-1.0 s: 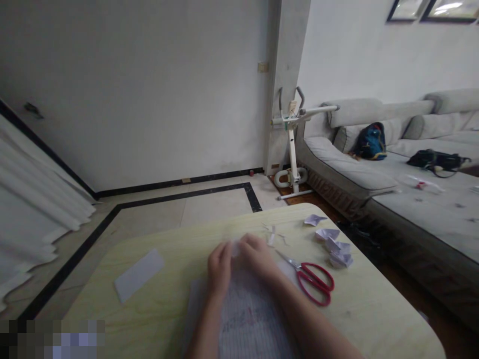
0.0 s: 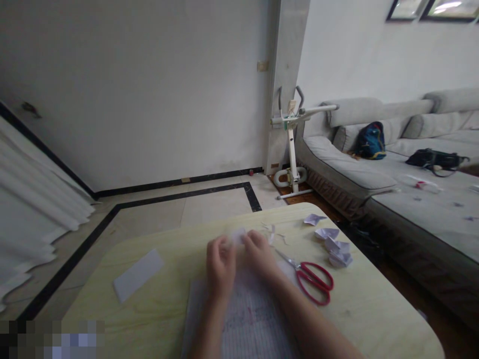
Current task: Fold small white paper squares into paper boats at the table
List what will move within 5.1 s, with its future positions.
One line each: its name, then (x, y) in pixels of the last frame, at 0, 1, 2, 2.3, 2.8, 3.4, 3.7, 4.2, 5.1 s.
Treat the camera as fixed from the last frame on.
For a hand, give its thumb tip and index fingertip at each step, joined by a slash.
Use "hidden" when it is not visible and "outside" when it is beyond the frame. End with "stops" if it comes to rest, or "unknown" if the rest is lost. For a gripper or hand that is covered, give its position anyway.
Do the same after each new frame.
right hand: (243, 236)/(244, 247) (233, 250)/(230, 240) (234, 250)/(232, 240) (235, 247)/(231, 243) (239, 240)/(234, 244) (241, 239)/(237, 244) (241, 238)/(239, 235) (244, 236)/(242, 241) (242, 239)/(242, 242)

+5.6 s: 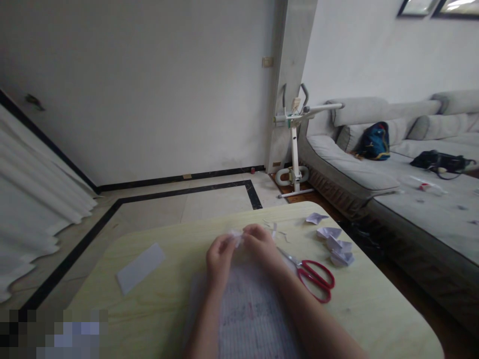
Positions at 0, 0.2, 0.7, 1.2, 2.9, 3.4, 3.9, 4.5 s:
small folded white paper: (237, 236) (235, 235) (236, 238) (240, 239) (240, 237) (241, 236) (236, 238) (239, 246)
left hand: (235, 239)/(233, 236) (236, 241)/(233, 237) (237, 246)/(239, 242) (237, 248)/(242, 241) (238, 239)/(236, 236) (234, 243)/(239, 253) (227, 242)/(235, 252) (231, 245)/(235, 251)

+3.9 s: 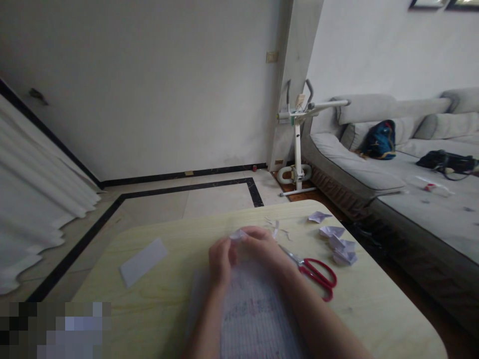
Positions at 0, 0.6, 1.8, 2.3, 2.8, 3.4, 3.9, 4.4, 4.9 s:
small folded white paper: (239, 235) (241, 243) (239, 244) (245, 230) (241, 230) (246, 232) (248, 231) (249, 232) (243, 236)
left hand: (230, 239)/(237, 249) (233, 241)/(237, 248) (230, 242)/(234, 256) (242, 239)/(238, 233) (236, 236)/(238, 236) (242, 238)/(244, 238) (241, 241)/(246, 245) (244, 240)/(248, 241) (237, 239)/(240, 249)
right hand: (243, 238)/(239, 238) (239, 254)/(235, 240) (238, 254)/(234, 242) (244, 235)/(240, 239) (243, 235)/(240, 232) (246, 231)/(244, 236) stops

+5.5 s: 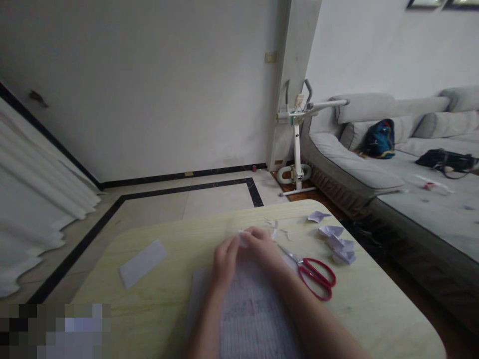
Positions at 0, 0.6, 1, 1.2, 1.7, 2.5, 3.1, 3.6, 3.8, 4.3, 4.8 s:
left hand: (240, 239)/(245, 244) (238, 239)/(241, 250) (239, 241)/(240, 252) (238, 240)/(239, 249) (239, 239)/(239, 251) (243, 244)/(244, 254) (233, 238)/(227, 229) (239, 240)/(238, 230) stops

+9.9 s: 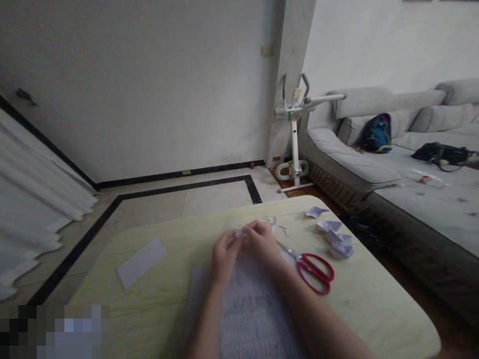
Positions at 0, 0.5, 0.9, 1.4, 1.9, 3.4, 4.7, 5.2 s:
left hand: (243, 238)/(242, 233) (246, 238)/(244, 232) (241, 237)/(243, 239) (237, 235)/(239, 242) (236, 235)/(238, 235) (236, 236)/(239, 241) (234, 235)/(236, 242) (232, 235)/(235, 243)
right hand: (246, 231)/(247, 234) (246, 229)/(248, 235) (246, 229)/(247, 236) (241, 230)/(242, 239) (242, 229)/(240, 239) (241, 232)/(243, 242) stops

